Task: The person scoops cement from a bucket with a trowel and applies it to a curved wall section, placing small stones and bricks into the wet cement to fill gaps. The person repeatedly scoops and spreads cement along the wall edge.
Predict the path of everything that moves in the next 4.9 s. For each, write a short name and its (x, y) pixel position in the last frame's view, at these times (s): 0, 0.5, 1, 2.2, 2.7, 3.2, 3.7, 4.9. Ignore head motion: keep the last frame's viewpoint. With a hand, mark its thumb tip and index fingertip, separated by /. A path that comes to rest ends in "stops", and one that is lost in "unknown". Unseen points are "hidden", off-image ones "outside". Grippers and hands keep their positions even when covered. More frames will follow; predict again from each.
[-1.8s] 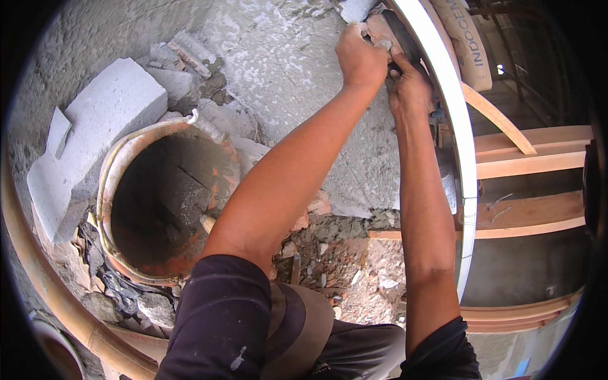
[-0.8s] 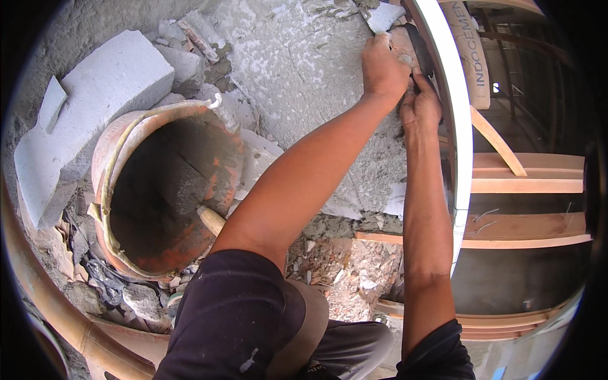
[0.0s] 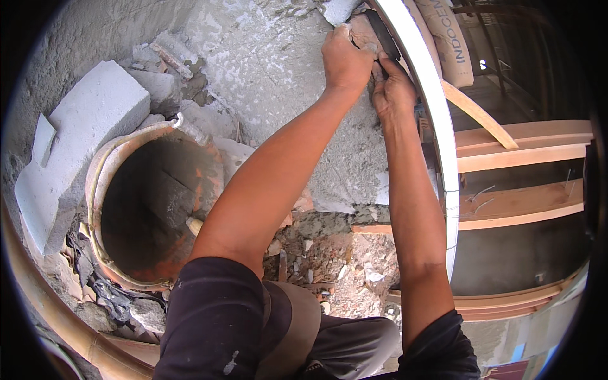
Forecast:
flat reddish brick fragment: (364, 32) hidden hidden hidden hidden hidden hidden (368, 46)
large mortar-crusted brick fragment: hidden hidden (292, 194) (209, 247) (114, 324) (102, 284) (119, 336) (197, 199)
wooden-handled steel trowel: (181, 211) (181, 211) (181, 211) hidden (171, 196) (170, 212) (170, 218) (271, 186)
left hand: (368, 45)/(350, 32) (324, 57)/(315, 49) (303, 168)/(301, 163) (164, 252)/(210, 207) (146, 341)/(82, 295) (129, 302)/(84, 275) outside/(85, 292) (164, 208)/(178, 176)
right hand: (382, 56)/(391, 51) (280, 190)/(282, 180) (291, 210)/(304, 194) (236, 249)/(222, 207) (215, 230)/(212, 208) (206, 240)/(187, 220) (218, 269)/(196, 237) (314, 264)/(297, 229)

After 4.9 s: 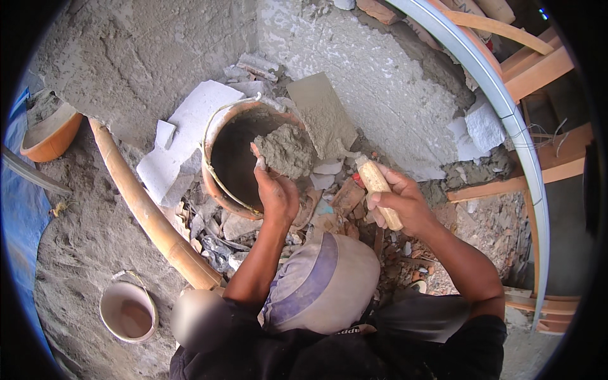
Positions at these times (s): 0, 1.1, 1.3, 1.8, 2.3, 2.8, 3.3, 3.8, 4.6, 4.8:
large mortar-crusted brick fragment: (285, 153) (337, 123) (388, 102) (424, 66) (423, 51) (419, 42) (411, 33) (415, 32) (424, 41) (424, 39)
wooden-handled steel trowel: (334, 133) (274, 168) stops
left hand: (259, 158)/(270, 139) (315, 98)/(340, 101) (377, 73)/(391, 88) (423, 44)/(434, 59) (411, 27)/(426, 41) (411, 35)/(412, 35) (408, 34)/(399, 26) (413, 35)/(402, 25) stops
right hand: (374, 196)/(363, 169) (346, 164)/(336, 155) (415, 109)/(394, 103) (443, 83)/(428, 77) (443, 70)/(427, 64) (446, 60)/(427, 56) (439, 47)/(429, 44) (442, 51)/(434, 44) (441, 58)/(451, 58) (430, 58)/(455, 59)

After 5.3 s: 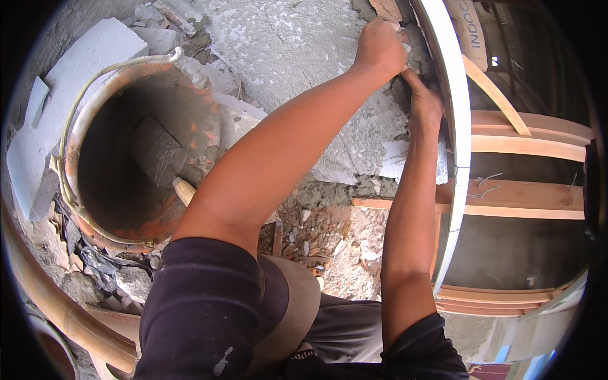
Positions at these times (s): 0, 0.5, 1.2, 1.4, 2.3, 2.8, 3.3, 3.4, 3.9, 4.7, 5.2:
large mortar-crusted brick fragment: (408, 52) (407, 53) (406, 53) (410, 58) (423, 64) (432, 69) stops
small pink-orange brick fragment: (284, 184) (284, 184) (284, 184) (284, 184) (283, 182) (300, 169) (72, 221) (51, 212) (53, 199) (72, 198) (90, 247)
wooden-handled steel trowel: (165, 163) (165, 163) (165, 163) (165, 163) (165, 163) (165, 163) (161, 168) (161, 166) (138, 178) (141, 190) (202, 149)
left hand: (398, 44)/(394, 29) (401, 46)/(399, 39) (395, 42)/(394, 31) (395, 43)/(397, 37) (339, 115)/(324, 109) (291, 170)/(285, 151) (82, 256)/(39, 217) (56, 247)/(37, 204) (51, 235)/(47, 188) (74, 223)/(61, 189) (93, 286)/(51, 222)
right hand: (401, 67)/(418, 68) (403, 70)/(420, 66) (398, 68)/(413, 68) (399, 70)/(414, 74) (281, 181)/(287, 180) (314, 171)/(300, 151) (183, 207)/(194, 197) (192, 201)/(200, 194) (173, 208)/(172, 198) (178, 206)/(175, 210) (263, 189)/(241, 187)

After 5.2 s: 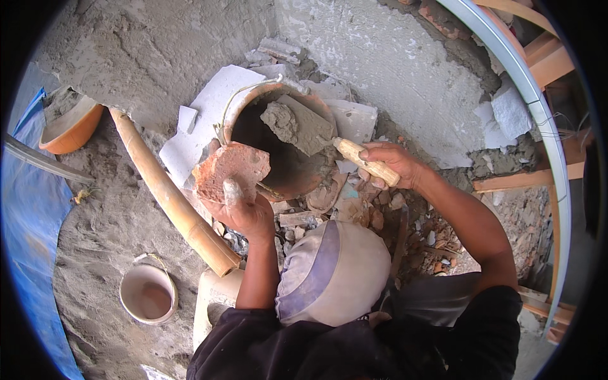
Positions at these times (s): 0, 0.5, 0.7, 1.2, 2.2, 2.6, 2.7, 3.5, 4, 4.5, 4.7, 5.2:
small pink-orange brick fragment: (232, 172) (285, 140) (283, 141) (236, 150) (239, 170) (288, 139) (286, 135) (319, 148) (354, 131) (465, 62) (470, 60) (461, 61)
wooden-handled steel trowel: (316, 134) (352, 117) (334, 114) (307, 132) (336, 138) (338, 113) (348, 90) (354, 128) (404, 178) (393, 227) (384, 221) (361, 206)
left hand: (227, 183)/(210, 159) (261, 145)/(267, 128) (256, 144)/(269, 127) (200, 156)/(219, 121) (209, 176)/(228, 144) (259, 140)/(276, 124) (261, 138)/(278, 122) (292, 134)/(311, 125) (329, 112)/(351, 110) (440, 47)/(449, 44) (454, 47)/(453, 49) (478, 56)/(468, 54)
right hand: (361, 156)/(349, 159) (390, 197)/(388, 170) (374, 191)/(380, 160) (340, 165)/(340, 158) (392, 169)/(380, 165) (403, 188)/(406, 155) (406, 183)/(410, 151) (425, 190)/(419, 155) (432, 210)/(430, 202) (405, 245)/(401, 236) (405, 248)/(401, 238) (406, 254)/(403, 244)

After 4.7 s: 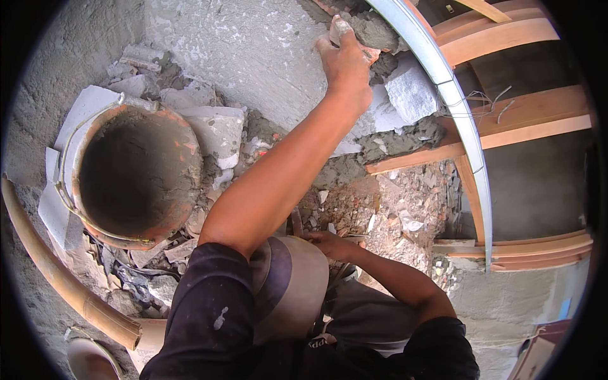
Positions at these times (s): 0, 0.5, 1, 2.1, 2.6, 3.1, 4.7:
small pink-orange brick fragment: (366, 42) (371, 40) (378, 41) (372, 29) (368, 27) (373, 28) (377, 30)
wooden-handled steel trowel: (275, 230) (248, 221) (254, 228) (253, 223) (247, 221) (243, 219) hidden
left hand: (343, 30)/(341, 32) (374, 38)/(361, 36) (382, 44)/(360, 42) (381, 35)/(350, 35) (374, 28)/(355, 27) (380, 33)/(364, 20) (385, 51)/(368, 22)
right hand: (306, 251)/(300, 241) (310, 258)/(303, 247) (315, 264)/(307, 248) (312, 263)/(303, 246) (311, 264)/(303, 251) (311, 258)/(303, 249) (312, 256)/(304, 247)

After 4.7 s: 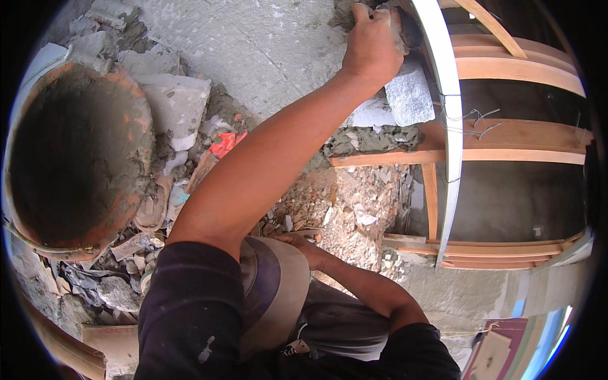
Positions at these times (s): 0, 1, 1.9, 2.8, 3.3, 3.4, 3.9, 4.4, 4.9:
small pink-orange brick fragment: (388, 23) (387, 28) (390, 36) stops
wooden-handled steel trowel: hidden hidden (267, 184) (325, 83) (300, 166) (305, 163) (302, 173) (286, 186) (289, 186)
left hand: (390, 46)/(381, 13) (383, 44)/(380, 25) outside (243, 5)/(234, 1) outside/(247, 3) outside/(233, 2) (322, 34)/(312, 23) (383, 40)/(376, 21) (379, 37)/(373, 19)
right hand: (274, 253)/(263, 242) (271, 251)/(260, 240) (292, 234)/(291, 222) (325, 130)/(329, 123) (349, 222)/(345, 201) (364, 211)/(358, 195) (323, 220)/(319, 212) (309, 229)/(305, 222) (310, 230)/(308, 226)

